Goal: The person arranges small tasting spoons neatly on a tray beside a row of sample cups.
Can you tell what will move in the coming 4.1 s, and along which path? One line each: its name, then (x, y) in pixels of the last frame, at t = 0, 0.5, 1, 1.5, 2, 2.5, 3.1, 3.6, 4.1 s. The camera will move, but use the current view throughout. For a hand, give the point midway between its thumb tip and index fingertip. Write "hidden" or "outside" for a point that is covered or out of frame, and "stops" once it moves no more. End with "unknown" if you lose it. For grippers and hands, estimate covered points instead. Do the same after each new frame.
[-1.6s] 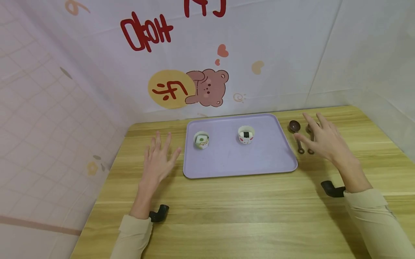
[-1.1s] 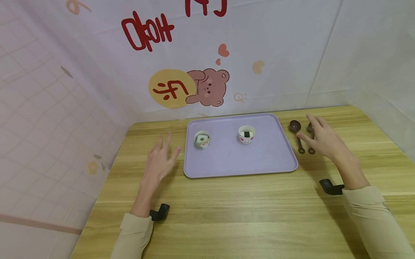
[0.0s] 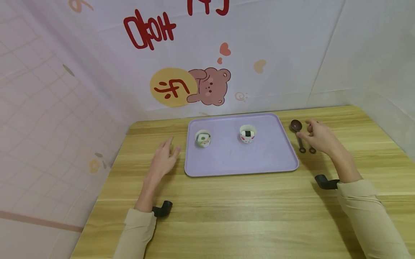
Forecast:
brown measuring spoon: (298, 132) (298, 132) (298, 132) (298, 132) (298, 132) (297, 132) (297, 133) (298, 127) (296, 124)
left hand: (176, 142) (179, 144) (181, 146) (184, 147) (187, 148) stops
right hand: (304, 127) (303, 130) (302, 132) (301, 134) (301, 137) (300, 138) (300, 137) (300, 132) (297, 128)

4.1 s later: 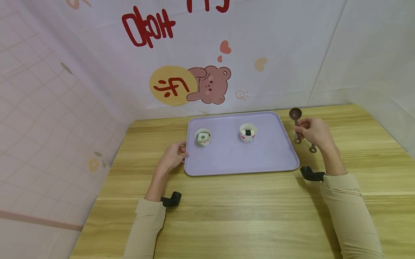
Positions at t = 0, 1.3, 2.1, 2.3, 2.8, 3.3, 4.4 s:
brown measuring spoon: (296, 123) (281, 118) (273, 117) (270, 116) (263, 115) (257, 114) (243, 118)
right hand: (298, 127) (283, 123) (275, 121) (273, 120) (265, 119) (259, 119) (246, 122)

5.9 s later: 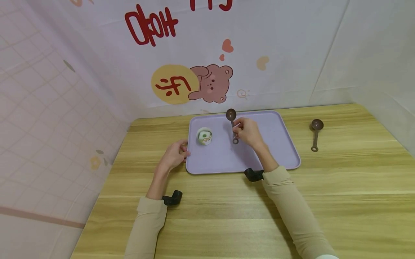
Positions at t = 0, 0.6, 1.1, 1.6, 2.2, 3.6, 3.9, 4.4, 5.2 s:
brown measuring spoon: (233, 124) (229, 125) (225, 126) (223, 128) (222, 131) stops
right hand: (234, 128) (230, 129) (227, 130) (225, 131) (223, 134) (223, 136) (223, 136) (223, 134) (226, 131)

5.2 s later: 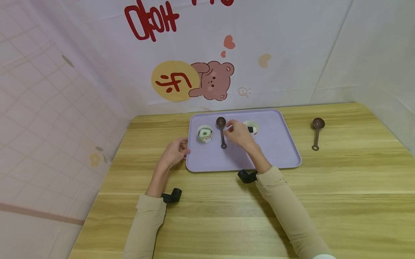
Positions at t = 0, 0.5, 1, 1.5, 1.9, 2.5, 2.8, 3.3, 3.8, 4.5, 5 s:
right hand: (226, 129) (225, 126) (226, 123) (231, 121) (238, 120) (248, 117) (252, 117) (262, 115) (273, 114) (288, 114) (296, 114)

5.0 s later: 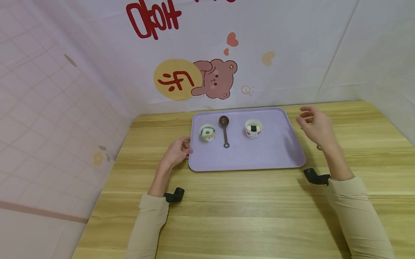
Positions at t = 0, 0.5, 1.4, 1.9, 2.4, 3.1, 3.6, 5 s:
brown measuring spoon: (322, 131) (322, 131) (322, 131) (322, 131) (322, 131) (322, 131) (323, 130) (326, 122)
right hand: (301, 113) (311, 112) (328, 115) (333, 120) (331, 126) (327, 133) (327, 135) (327, 126)

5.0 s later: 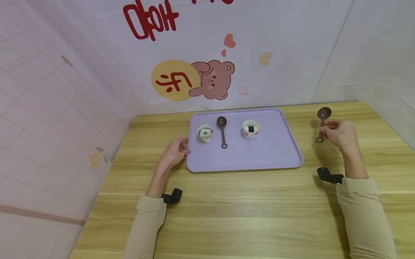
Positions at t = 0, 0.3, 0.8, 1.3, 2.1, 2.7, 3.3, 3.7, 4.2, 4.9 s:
brown measuring spoon: (322, 122) (320, 119) (318, 115) (314, 111) (299, 111) (285, 115) (278, 118) (274, 122) (269, 125) (268, 128)
right hand: (324, 127) (322, 124) (319, 119) (316, 115) (301, 116) (288, 119) (281, 123) (277, 127) (272, 129) (271, 131)

